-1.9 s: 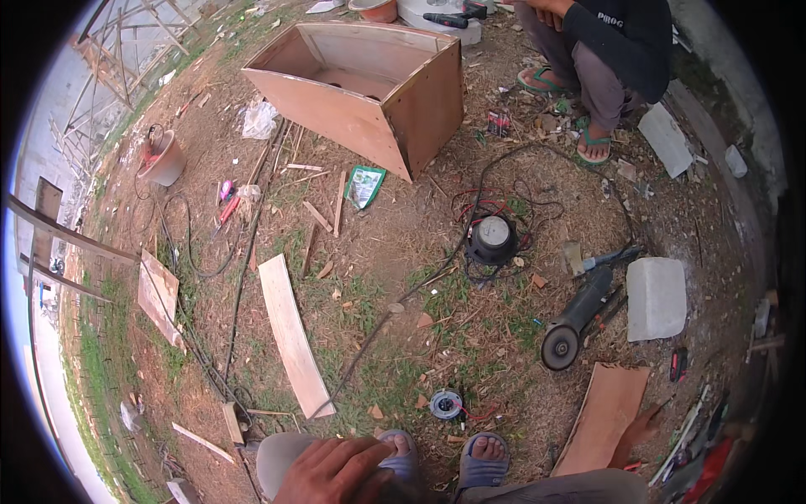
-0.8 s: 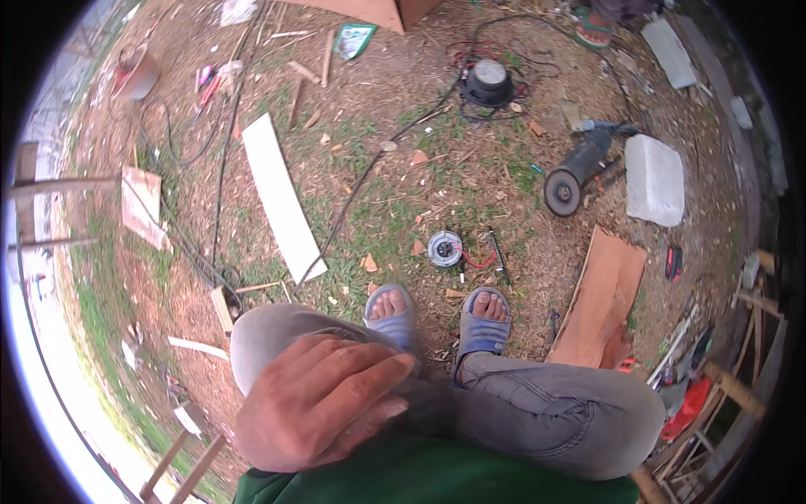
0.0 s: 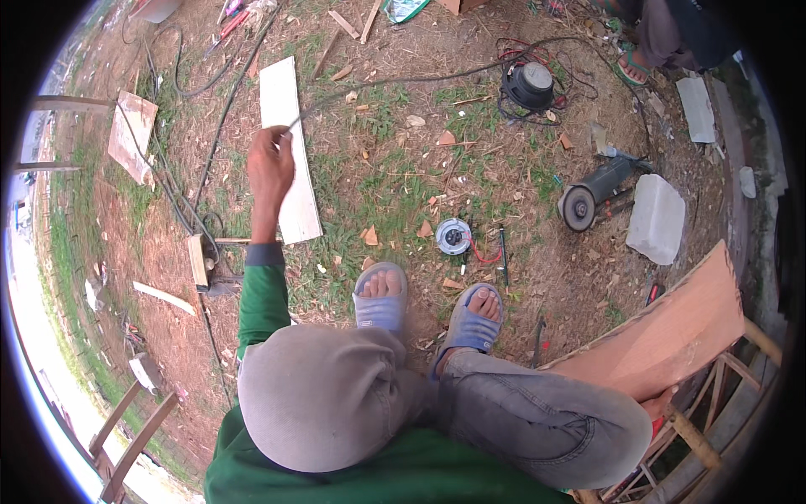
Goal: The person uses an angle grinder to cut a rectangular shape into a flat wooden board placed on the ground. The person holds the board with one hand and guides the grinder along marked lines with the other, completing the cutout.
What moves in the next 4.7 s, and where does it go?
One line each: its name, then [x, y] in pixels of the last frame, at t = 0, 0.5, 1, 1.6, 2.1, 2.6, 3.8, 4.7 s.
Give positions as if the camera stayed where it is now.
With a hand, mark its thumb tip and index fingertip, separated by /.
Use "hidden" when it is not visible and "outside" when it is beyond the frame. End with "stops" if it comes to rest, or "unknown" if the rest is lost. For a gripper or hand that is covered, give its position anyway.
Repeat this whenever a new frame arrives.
reddish plywood board: [661, 338] [538, 177] [266, 122] [353, 179] [390, 190] [395, 195] [405, 153] [392, 149]
angle grinder: [597, 189] [597, 189] [597, 189] [597, 189] [597, 189] [586, 189] [531, 230] [472, 205]
small round tweeter speaker: [453, 236] [453, 236] [453, 236] [603, 222] [659, 223] [653, 229] stops
black power cord: [290, 127] [262, 134] stops
left hand: [286, 136]/[282, 133] [376, 162]/[403, 140] [183, 198]/[192, 187] [271, 189]/[288, 191] [325, 183]/[342, 194] [333, 187]/[347, 195] [359, 172]/[367, 176] [468, 303]/[459, 295]
right hand: [678, 387]/[667, 376] [673, 133]/[647, 120] [431, 213]/[443, 182] [585, 230]/[612, 206] [651, 218]/[670, 220] [613, 191]/[594, 159] [514, 292]/[521, 244] [464, 236]/[460, 223]

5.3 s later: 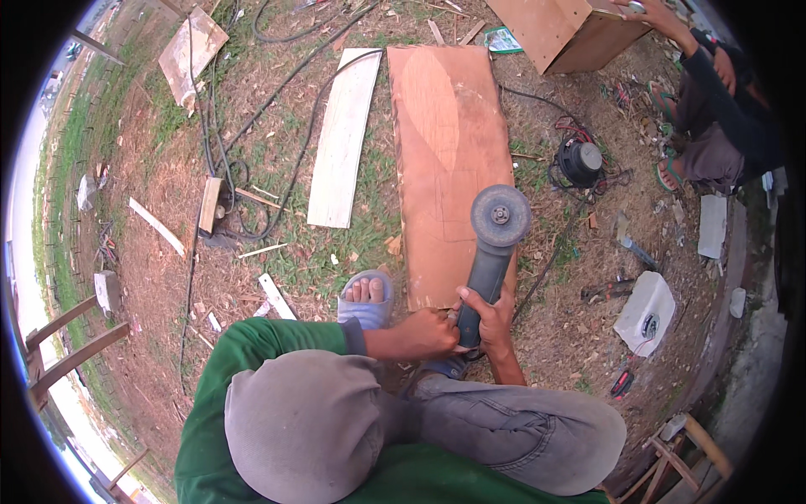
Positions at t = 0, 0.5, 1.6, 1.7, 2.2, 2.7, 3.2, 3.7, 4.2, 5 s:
angle grinder: [490, 262] [516, 257] [498, 216] [496, 214] [491, 213] [501, 213] [498, 210] [499, 208] [500, 209] [500, 221]
left hand: [456, 350]/[439, 336] [460, 306]/[450, 291] [414, 261]/[392, 250] stops
right hand: [462, 288]/[472, 281] [489, 286]/[505, 276] [478, 246]/[498, 241] [477, 241]/[497, 236] [475, 239]/[496, 233] [482, 240]/[493, 233] [480, 238]/[492, 231] [481, 239]/[493, 233] [483, 239]/[494, 234] [485, 247]/[498, 233]

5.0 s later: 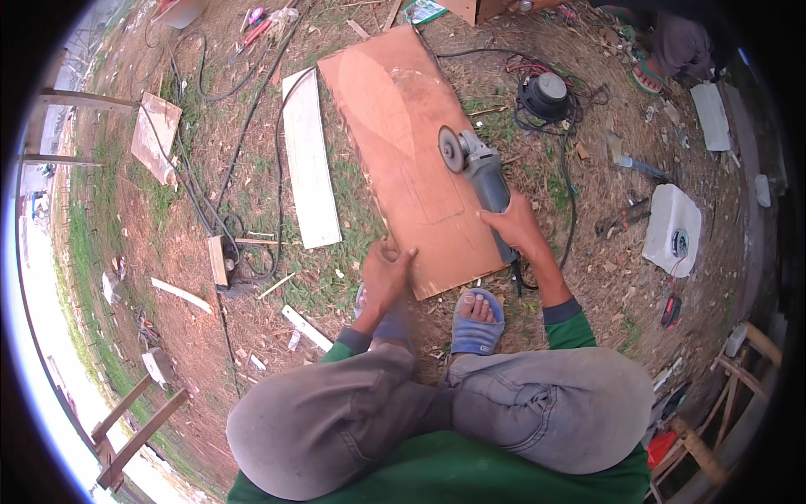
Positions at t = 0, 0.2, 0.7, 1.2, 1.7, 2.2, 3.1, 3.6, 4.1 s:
reddish plywood board: [405, 157] [406, 158] [413, 156] [416, 159] [418, 159] [421, 162] [419, 163] [419, 167] [424, 168]
angle grinder: [486, 180] [491, 190] [491, 177] [489, 169] [498, 184] [505, 197] [495, 180] [500, 191] [506, 204]
right hand: [479, 211]/[490, 193] [486, 223]/[497, 207] [484, 212]/[498, 197] [483, 202]/[496, 191] [492, 219]/[506, 203] [500, 233]/[514, 214] [490, 220]/[505, 205] [495, 228]/[510, 210] [501, 244]/[515, 225]

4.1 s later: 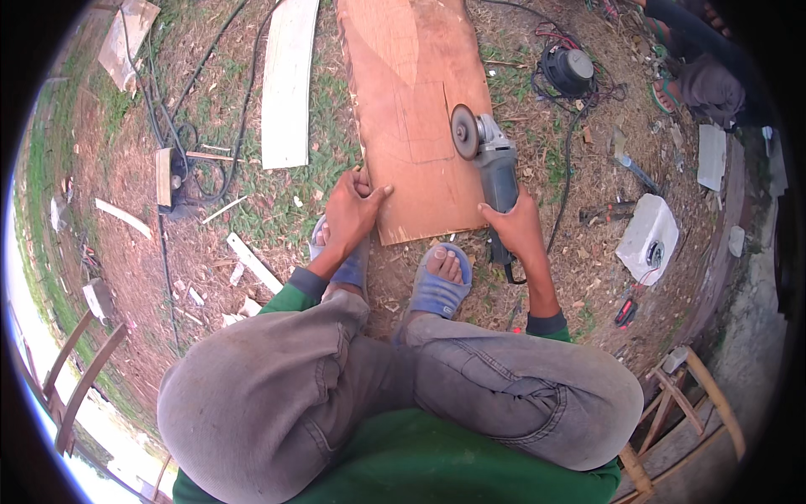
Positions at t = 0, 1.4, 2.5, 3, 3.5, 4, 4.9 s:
angle grinder: [496, 166] [494, 154] [490, 140] [492, 148] [494, 155] [494, 159] [497, 171]
right hand: [482, 206]/[499, 190] [480, 193]/[500, 177] [477, 182]/[499, 167] [479, 188]/[499, 172] [481, 193]/[500, 176] [481, 200]/[501, 182] [481, 211]/[500, 194]

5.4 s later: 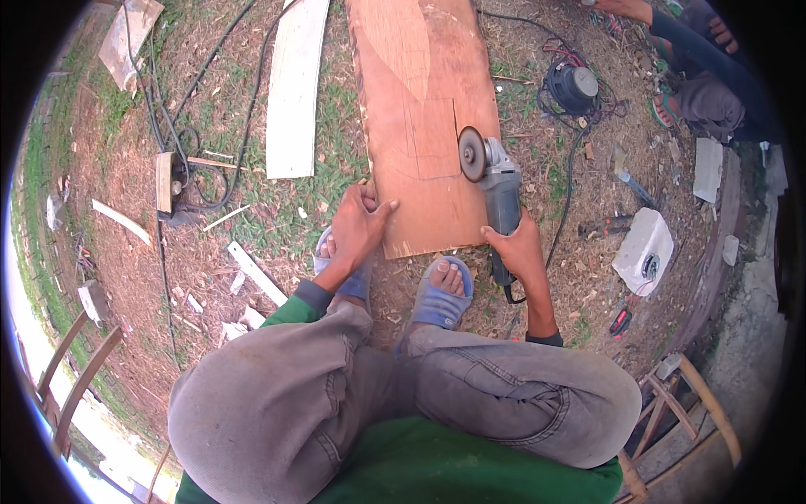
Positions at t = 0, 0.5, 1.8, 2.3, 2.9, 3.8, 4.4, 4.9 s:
angle grinder: [501, 189] [501, 191] [494, 172] [493, 160] [491, 156] [491, 151] [493, 151] [474, 189]
right hand: [485, 230]/[504, 211] [484, 232]/[504, 213] [479, 209]/[502, 194] [476, 198]/[499, 185] [475, 195]/[500, 185] [475, 191]/[500, 182] [475, 191]/[498, 180] [461, 224]/[478, 211]

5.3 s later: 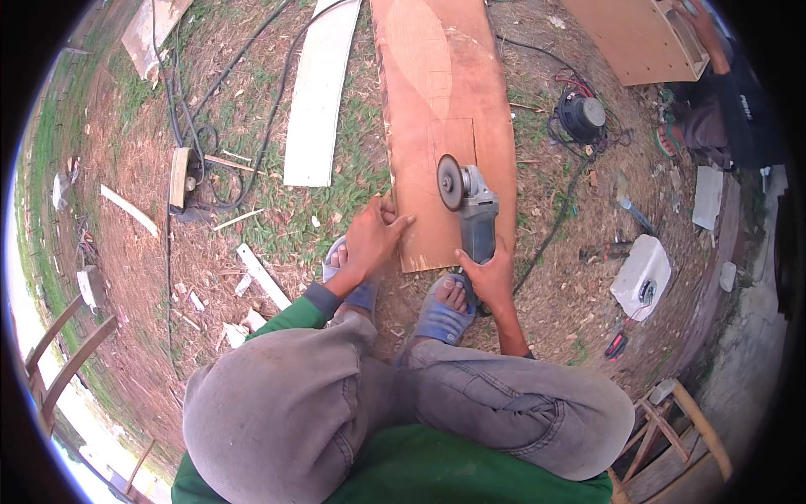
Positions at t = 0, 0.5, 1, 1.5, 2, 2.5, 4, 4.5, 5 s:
angle grinder: [476, 217] [481, 222] [481, 223] [478, 221] [479, 219] [479, 210] [478, 188] [478, 180] [478, 172]
right hand: [460, 249]/[477, 241] [464, 256]/[478, 248] [464, 256]/[478, 248] [464, 256]/[479, 246] [462, 255]/[480, 248] [461, 248]/[481, 238] [464, 225]/[480, 218] [461, 220]/[482, 213] [462, 212]/[481, 204]

